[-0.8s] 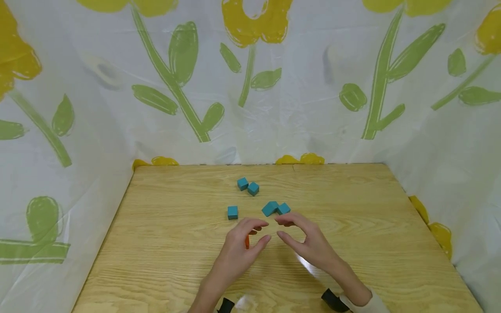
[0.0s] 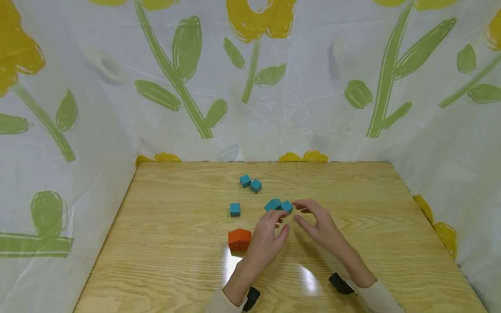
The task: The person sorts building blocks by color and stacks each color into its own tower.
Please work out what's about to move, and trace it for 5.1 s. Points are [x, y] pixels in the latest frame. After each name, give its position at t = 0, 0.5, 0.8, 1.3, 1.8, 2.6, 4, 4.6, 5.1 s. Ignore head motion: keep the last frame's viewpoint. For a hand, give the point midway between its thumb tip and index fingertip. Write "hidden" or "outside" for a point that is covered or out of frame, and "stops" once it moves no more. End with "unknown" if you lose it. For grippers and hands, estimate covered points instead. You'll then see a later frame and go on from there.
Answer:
teal cube block: [287, 206] [287, 206] [287, 206] [289, 207] [291, 212] [297, 226] [299, 237] stops
left hand: [288, 221] [290, 213] [288, 209] [286, 209] [289, 214] [296, 229] [299, 241] stops
right hand: [293, 212] [292, 206] [288, 206] [287, 209] [291, 214] [299, 228] [298, 225] [287, 205] [272, 196]

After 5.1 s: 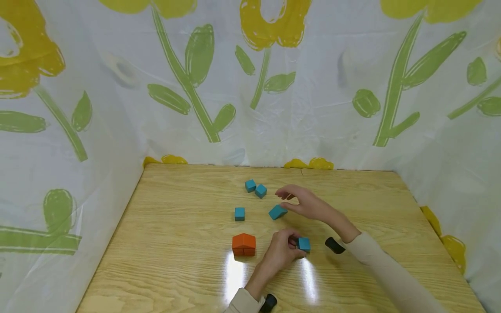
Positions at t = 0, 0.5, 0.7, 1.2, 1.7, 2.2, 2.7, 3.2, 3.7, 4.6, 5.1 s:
teal cube block: [240, 214] [240, 214] [240, 214] [240, 214] [241, 214] [245, 211] [254, 207] [266, 207] [276, 211] [309, 223] [318, 237]
right hand: [277, 201] [264, 201] [257, 202] [245, 209] [237, 216] [241, 214] [250, 211] [262, 211] [274, 213] [307, 227] [315, 240]

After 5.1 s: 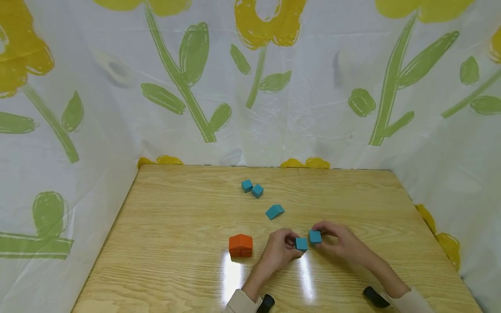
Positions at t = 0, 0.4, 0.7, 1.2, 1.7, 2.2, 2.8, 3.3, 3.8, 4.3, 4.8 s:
teal cube block: [258, 190] [258, 190] [258, 190] [258, 190] [258, 190] [258, 190] [258, 190] [258, 190] [257, 191] [266, 190] [280, 192]
right hand: [312, 240] [309, 248] [308, 248] [307, 231] [299, 214] [287, 201] [270, 191] [259, 190] [254, 192] [263, 193] [277, 195]

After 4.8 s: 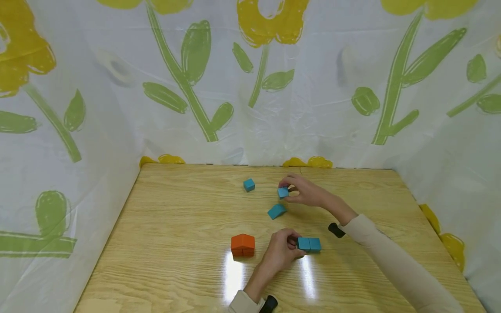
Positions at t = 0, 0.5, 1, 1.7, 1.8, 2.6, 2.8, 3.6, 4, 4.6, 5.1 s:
teal cube block: [283, 192] [294, 201] [306, 211] [310, 231] [309, 233] [307, 240] stops
right hand: [280, 195] [291, 203] [304, 214] [308, 233] [307, 236] [305, 243] [304, 244] [305, 230] [299, 208] [283, 192] [271, 184]

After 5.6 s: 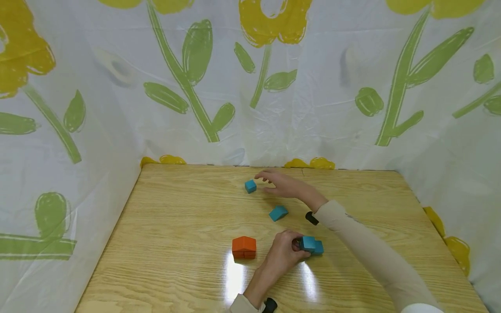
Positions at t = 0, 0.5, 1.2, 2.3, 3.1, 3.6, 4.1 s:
teal cube block: [250, 186] [250, 187] [255, 187] [284, 190] [306, 207] [317, 221] [323, 237]
right hand: [257, 185] [248, 189] [251, 187] [282, 192] [307, 210] [317, 225] [323, 240]

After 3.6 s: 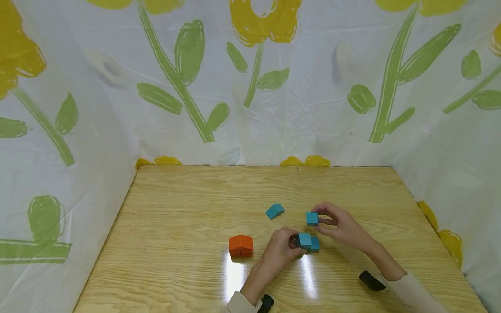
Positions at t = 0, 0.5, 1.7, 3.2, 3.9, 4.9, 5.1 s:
teal cube block: [312, 218] [318, 234] [317, 240] stops
teal triangular roof block: [275, 211] [275, 211] [275, 211] [275, 211] [275, 211] [280, 211] [287, 210]
right hand: [312, 222] [319, 237] [313, 245] [309, 223] [285, 210] [281, 212] [288, 213]

